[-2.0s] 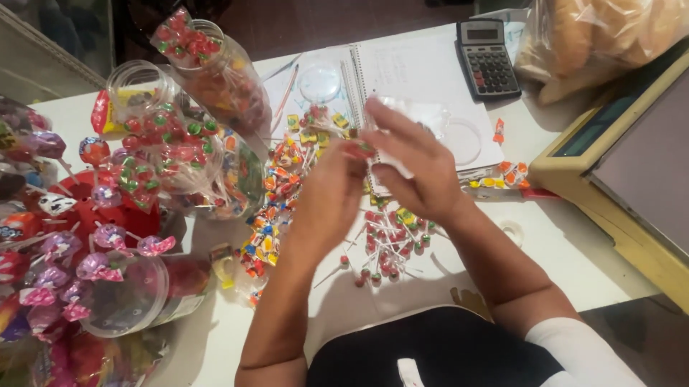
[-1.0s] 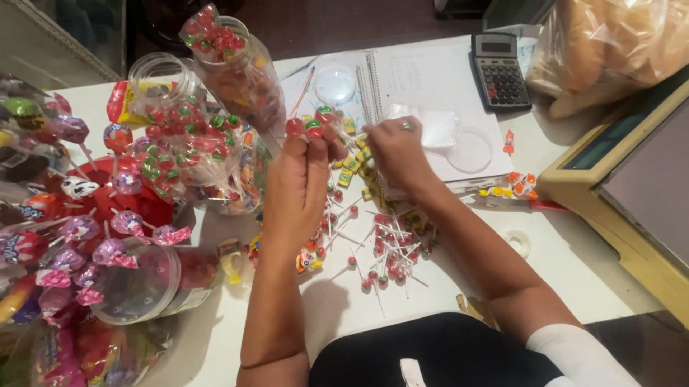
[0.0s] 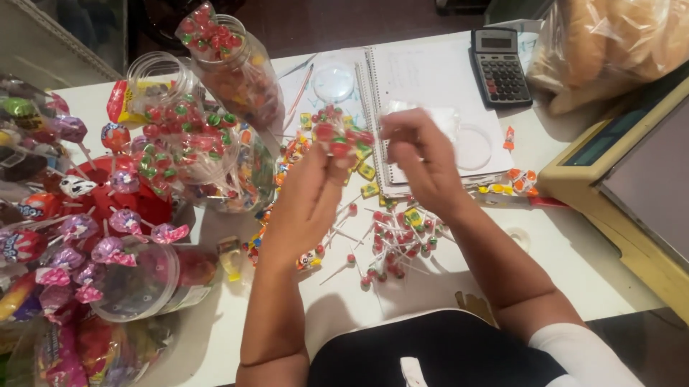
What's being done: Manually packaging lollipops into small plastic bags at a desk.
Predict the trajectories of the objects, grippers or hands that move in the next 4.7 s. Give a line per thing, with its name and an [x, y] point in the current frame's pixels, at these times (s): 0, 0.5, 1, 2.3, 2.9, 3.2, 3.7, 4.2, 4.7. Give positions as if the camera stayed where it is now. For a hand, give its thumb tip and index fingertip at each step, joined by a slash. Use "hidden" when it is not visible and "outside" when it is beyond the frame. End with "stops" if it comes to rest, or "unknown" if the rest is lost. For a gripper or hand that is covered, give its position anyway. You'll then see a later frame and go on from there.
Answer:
bunch of red and green lollipops: [341, 140] [301, 138] [307, 132] [373, 165] [365, 154] [379, 154] [356, 150] [280, 144] [294, 140]
left hand: [340, 160]/[351, 169] [300, 160]/[322, 173] [310, 149]/[330, 164] [368, 167]/[383, 168] [363, 163]/[370, 166] [370, 164]/[378, 163] [362, 159]/[371, 159] [291, 167]/[308, 163] [301, 163]/[318, 159]
right hand: [395, 139]/[381, 124] [342, 198]/[338, 185] [345, 192]/[348, 177] [396, 178]/[388, 144] [402, 183]/[394, 160] [388, 188]/[374, 170] [408, 170]/[390, 136] [355, 199]/[351, 189] [366, 213]/[361, 206]

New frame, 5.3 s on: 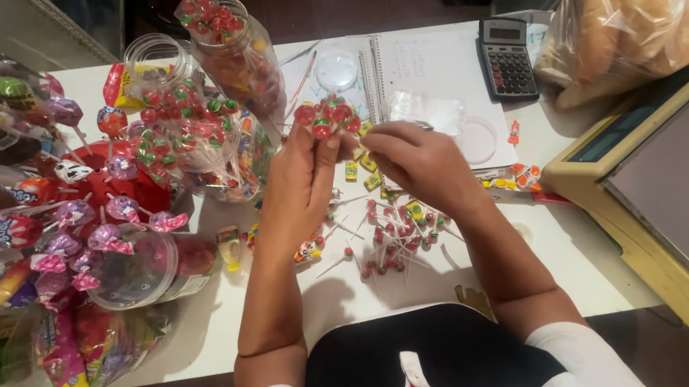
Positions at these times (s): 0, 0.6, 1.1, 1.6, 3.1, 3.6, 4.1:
bunch of red and green lollipops: [326, 118] [375, 136] [326, 123] [306, 126] [250, 112] [257, 114] [289, 111]
left hand: [328, 139]/[337, 136] [372, 155]/[381, 161] [331, 151]/[341, 159] [314, 156]/[322, 161] [271, 139]/[285, 133] [279, 138]/[292, 131] [303, 135]/[318, 139]
right hand: [375, 151]/[362, 143] [396, 158]/[395, 146] [370, 147]/[374, 121] [362, 201]/[365, 200] [338, 180]/[324, 173] [337, 202]/[323, 192] [371, 175]/[361, 163]

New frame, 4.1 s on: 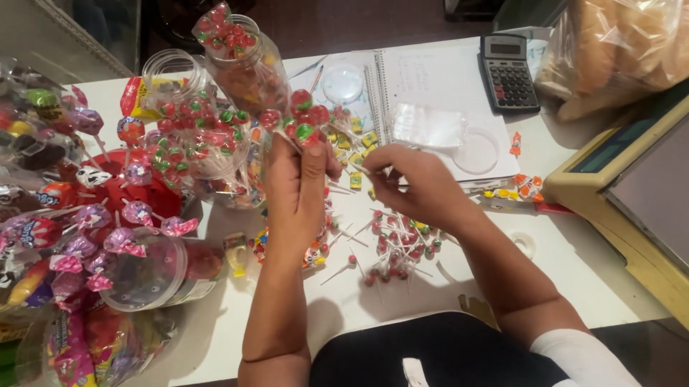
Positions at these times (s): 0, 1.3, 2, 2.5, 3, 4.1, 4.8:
bunch of red and green lollipops: [298, 119] [309, 127] [279, 130] [312, 125] [370, 138] [276, 122] [333, 117]
left hand: [311, 142]/[325, 146] [327, 140]/[341, 148] [293, 156]/[307, 161] [321, 146]/[334, 151] [371, 155]/[375, 147] [283, 149]/[295, 149] [334, 140]/[335, 151]
right hand: [375, 183]/[366, 171] [386, 156]/[386, 135] [351, 195]/[347, 195] [370, 176]/[367, 169] [378, 172]/[384, 165] [339, 193]/[327, 181] [394, 177]/[385, 180]

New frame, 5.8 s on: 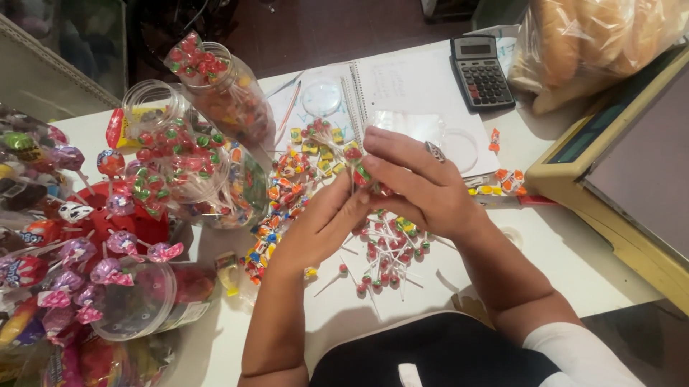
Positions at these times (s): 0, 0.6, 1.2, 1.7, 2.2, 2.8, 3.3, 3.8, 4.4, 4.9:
bunch of red and green lollipops: [361, 172] [370, 184] [373, 161] [375, 164] [367, 156] [377, 163] [367, 162] [364, 161] [372, 184] [394, 205]
left hand: [364, 191]/[381, 195] [363, 190]/[369, 166] [348, 165]/[353, 163] [351, 167]/[356, 167] [333, 165]/[343, 161] [352, 164]/[357, 159] [347, 168]/[354, 165] [344, 169]/[351, 162] [375, 192]/[370, 178] [395, 193]/[388, 191]
right hand: [365, 200]/[361, 163] [388, 230]/[376, 171] [368, 172]/[372, 154] [372, 168]/[376, 154] [376, 174]/[390, 160] [372, 167]/[393, 161] [377, 169]/[388, 175] [365, 177]/[387, 170] [353, 199]/[357, 159] [375, 190]/[370, 182]

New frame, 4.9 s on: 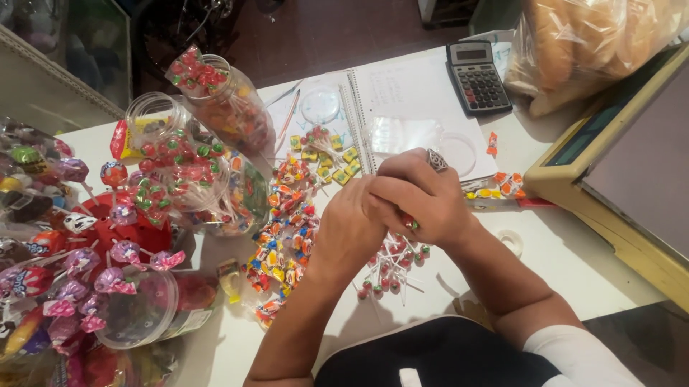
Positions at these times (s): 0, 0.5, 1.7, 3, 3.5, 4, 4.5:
bunch of red and green lollipops: [392, 209] [379, 183] [397, 183] [383, 177] [375, 168] [326, 147] [333, 135]
left hand: [393, 197]/[386, 195] [373, 182]/[367, 182] [383, 190]/[384, 191] [374, 204]/[370, 201] [371, 196]/[360, 185] [326, 172]/[325, 180] [350, 148]/[351, 161]
right hand: [372, 194]/[367, 187] [364, 176]/[358, 155] [383, 160]/[377, 175] [364, 173]/[361, 173] [369, 184]/[346, 144] [387, 149]/[389, 149] [379, 147]/[381, 146]

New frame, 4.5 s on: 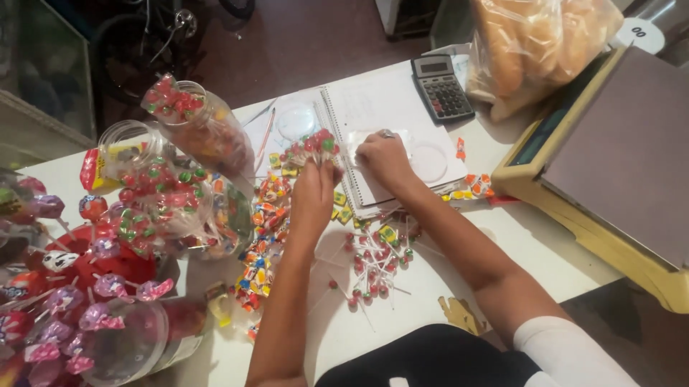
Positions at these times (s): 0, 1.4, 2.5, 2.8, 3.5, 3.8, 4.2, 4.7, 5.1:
bunch of red and green lollipops: [315, 151] [300, 115] [315, 126] [320, 126] [259, 127] [268, 128] [293, 134] [318, 133] [306, 131]
small clear plastic bag: [378, 143] [341, 120] [355, 130] [341, 120] [300, 116] [329, 111] [330, 91] [326, 119] [329, 115]
left hand: [333, 162]/[334, 174] [311, 131]/[319, 128] [322, 144]/[344, 145] [325, 150]/[336, 132] [278, 143]/[291, 140] [286, 140]/[296, 131] [307, 148]/[318, 136] [330, 151]/[332, 125] [317, 151]/[314, 125]
right hand: [358, 158]/[360, 156] [344, 120]/[347, 112] [370, 101]/[361, 98] [347, 137]/[334, 98] [330, 121]/[323, 111] [336, 122]/[339, 114] [343, 112]/[343, 106] [337, 126]/[333, 123] [340, 118]/[337, 119]

